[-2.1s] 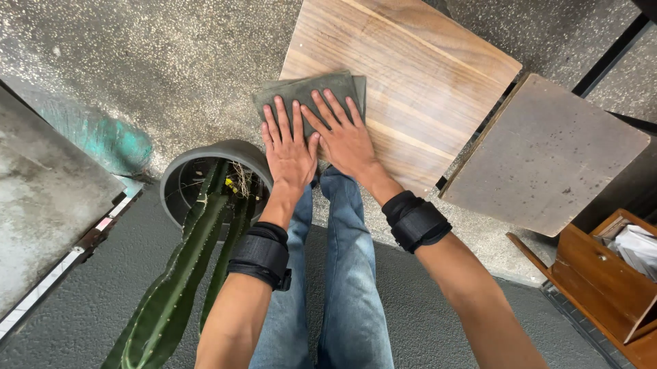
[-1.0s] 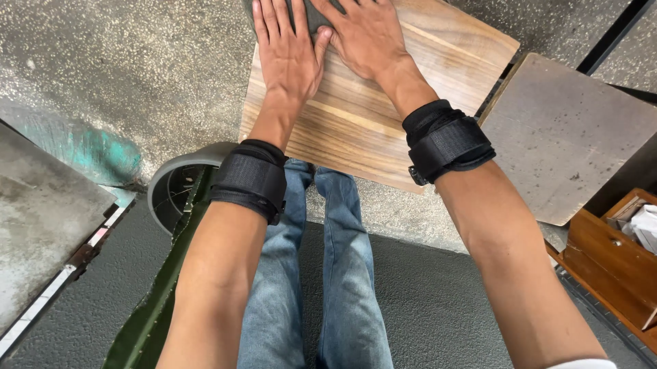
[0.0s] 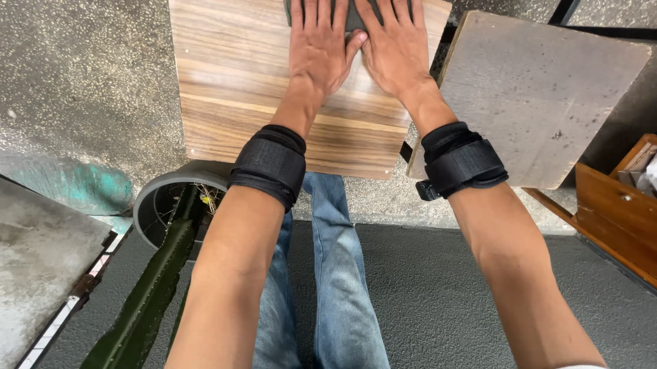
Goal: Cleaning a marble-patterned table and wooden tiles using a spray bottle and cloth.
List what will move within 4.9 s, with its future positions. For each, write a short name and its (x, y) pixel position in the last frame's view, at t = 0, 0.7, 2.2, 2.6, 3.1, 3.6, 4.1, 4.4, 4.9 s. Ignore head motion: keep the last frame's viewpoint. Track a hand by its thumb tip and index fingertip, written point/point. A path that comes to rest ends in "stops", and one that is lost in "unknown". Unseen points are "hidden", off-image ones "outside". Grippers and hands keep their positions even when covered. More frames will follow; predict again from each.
folded grey-green cloth: (353, 10) (396, 65) (260, 137) (224, 106) (191, 52) (200, 6) (264, 2) (291, 34) (298, 86)
left hand: (367, 29)/outside (393, 113)/(391, 60) (269, 170)/(250, 138) (241, 140)/(208, 111) (214, 84)/(167, 58) (214, 19)/outside (281, 35)/outside (302, 71)/(281, 23) (301, 123)/(289, 83)
right hand: (364, 34)/outside (388, 108)/(396, 73) (281, 169)/(254, 148) (244, 144)/(218, 116) (215, 89)/(182, 60) (227, 25)/outside (284, 41)/(259, 1) (306, 77)/(289, 39) (307, 127)/(296, 94)

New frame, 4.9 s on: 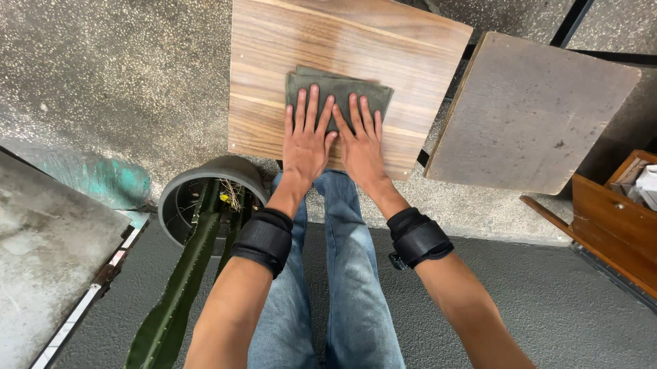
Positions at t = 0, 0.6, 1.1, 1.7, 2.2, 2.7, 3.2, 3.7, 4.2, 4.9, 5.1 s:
folded grey-green cloth: (338, 98) (301, 129) (250, 84) (231, 9) (332, 18) (404, 64) (381, 130) (329, 148) (306, 156) (411, 204) (449, 200)
left hand: (336, 132)/(330, 96) (298, 157)/(289, 127) (257, 113)/(235, 82) (236, 13)/outside (335, 36)/outside (398, 101)/(401, 56) (369, 163)/(376, 128) (294, 171)/(320, 143) (269, 172)/(288, 141) (394, 208)/(393, 192) (436, 193)/(436, 180)
right hand: (342, 136)/(336, 106) (303, 161)/(294, 136) (262, 117)/(243, 88) (243, 23)/outside (334, 44)/(333, 6) (396, 104)/(401, 72) (372, 169)/(376, 143) (326, 186)/(322, 158) (320, 192)/(312, 167) (435, 210)/(433, 194) (470, 200)/(468, 186)

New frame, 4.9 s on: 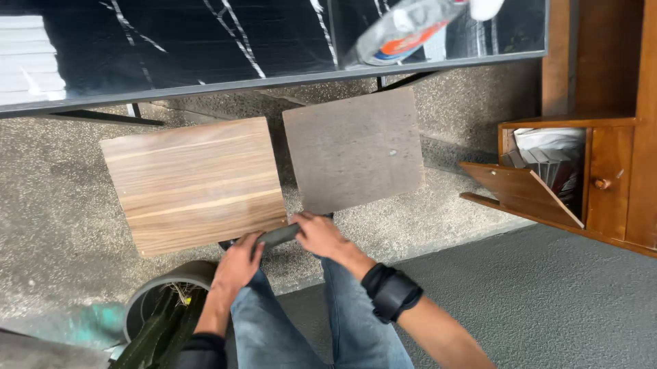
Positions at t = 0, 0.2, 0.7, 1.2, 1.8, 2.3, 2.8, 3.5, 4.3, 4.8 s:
folded grey-green cloth: (277, 236) (322, 220) (335, 193) (333, 193) (321, 172) (312, 140) (313, 145) (322, 111) (389, 112) (408, 139)
left hand: (262, 244)/(261, 231) (305, 220)/(305, 209) (333, 212)/(323, 189) (330, 205)/(317, 183) (318, 177)/(304, 156) (309, 148)/(295, 128) (311, 153)/(297, 133) (321, 118)/(306, 101) (386, 120)/(379, 99) (408, 147)/(405, 126)
right hand: (299, 233)/(293, 221) (339, 214)/(336, 204) (336, 215)/(333, 193) (333, 209)/(332, 187) (322, 184)/(319, 163) (316, 155)/(311, 134) (317, 160)/(311, 139) (327, 125)/(322, 103) (389, 128)/(390, 106) (409, 155)/(412, 134)

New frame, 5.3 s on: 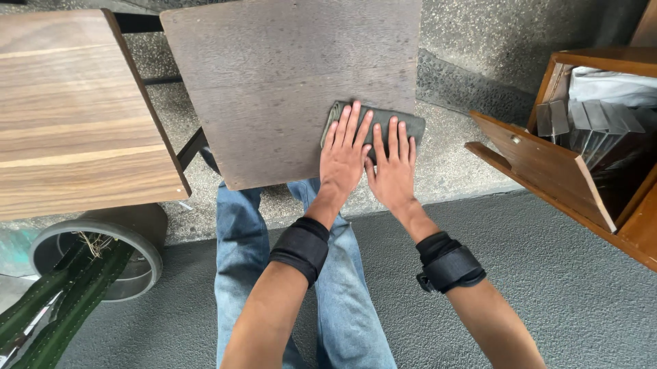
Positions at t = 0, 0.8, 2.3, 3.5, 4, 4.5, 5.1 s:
folded grey-green cloth: (374, 131) (279, 172) (182, 63) (366, 55) (358, 117) (301, 160) (253, 172)
left hand: (370, 144)/(368, 111) (279, 188)/(266, 158) (188, 80)/(146, 52) (365, 67)/(360, 24) (355, 130)/(355, 94) (299, 175)/(291, 142) (249, 181)/(233, 150)
right hand: (367, 158)/(377, 125) (280, 210)/(279, 170) (193, 86)/(168, 55) (367, 82)/(371, 46) (356, 144)/(363, 113) (302, 186)/(303, 155) (271, 173)/(281, 143)

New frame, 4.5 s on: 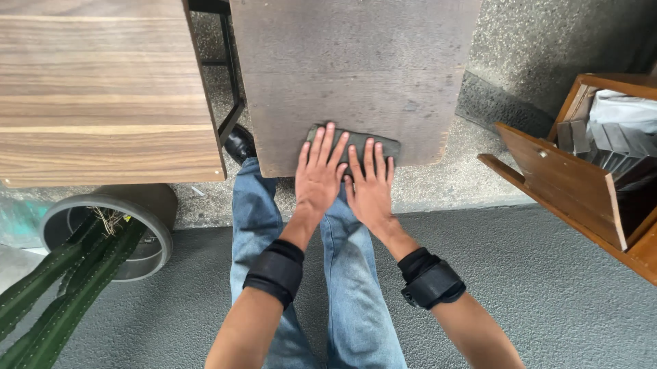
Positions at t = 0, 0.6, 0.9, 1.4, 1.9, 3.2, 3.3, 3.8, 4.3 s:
folded grey-green cloth: (351, 151) (306, 157) (318, 159) (324, 157) (329, 153) (277, 153) (283, 141) (277, 111) (287, 147)
left hand: (346, 165)/(345, 132) (300, 166)/(292, 133) (314, 176)/(303, 141) (343, 182)/(333, 162) (341, 177)/(323, 151) (286, 166)/(274, 162) (281, 157)/(272, 153) (280, 139)/(254, 104) (277, 168)/(279, 138)
right hand: (348, 177)/(355, 146) (323, 160)/(339, 132) (338, 163)/(356, 152) (326, 154)/(342, 141) (340, 160)/(351, 141) (285, 168)/(280, 137) (286, 183)/(271, 145) (304, 142)/(279, 97) (306, 179)/(285, 146)

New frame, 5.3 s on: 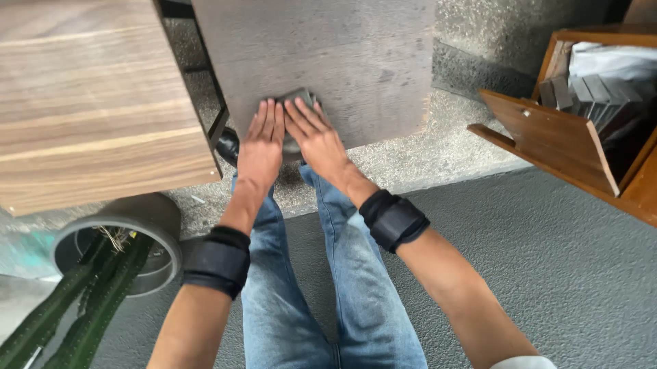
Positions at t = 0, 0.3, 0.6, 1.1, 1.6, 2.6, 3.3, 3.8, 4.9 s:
folded grey-green cloth: (292, 115) (313, 148) (327, 125) (370, 96) (365, 140) (319, 159) (240, 105) (238, 92) (229, 16)
stool with light wood-grain top: (90, 103) (90, 103) (90, 103) (90, 103) (90, 103) (90, 103) (100, 108) (93, 97) (98, 42)
left hand: (272, 136)/(276, 104) (292, 175)/(299, 143) (303, 150)/(313, 110) (343, 111)/(361, 81) (345, 149)/(361, 123) (317, 171)/(305, 131) outside/(17, 123) outside/(36, 124) outside/(0, 33)
right hand: (307, 135)/(286, 110) (323, 172)/(308, 149) (334, 145)/(322, 119) (379, 122)/(371, 88) (374, 164)/(369, 132) (329, 165)/(329, 144) (247, 107)/(237, 90) (248, 83)/(236, 74) outside

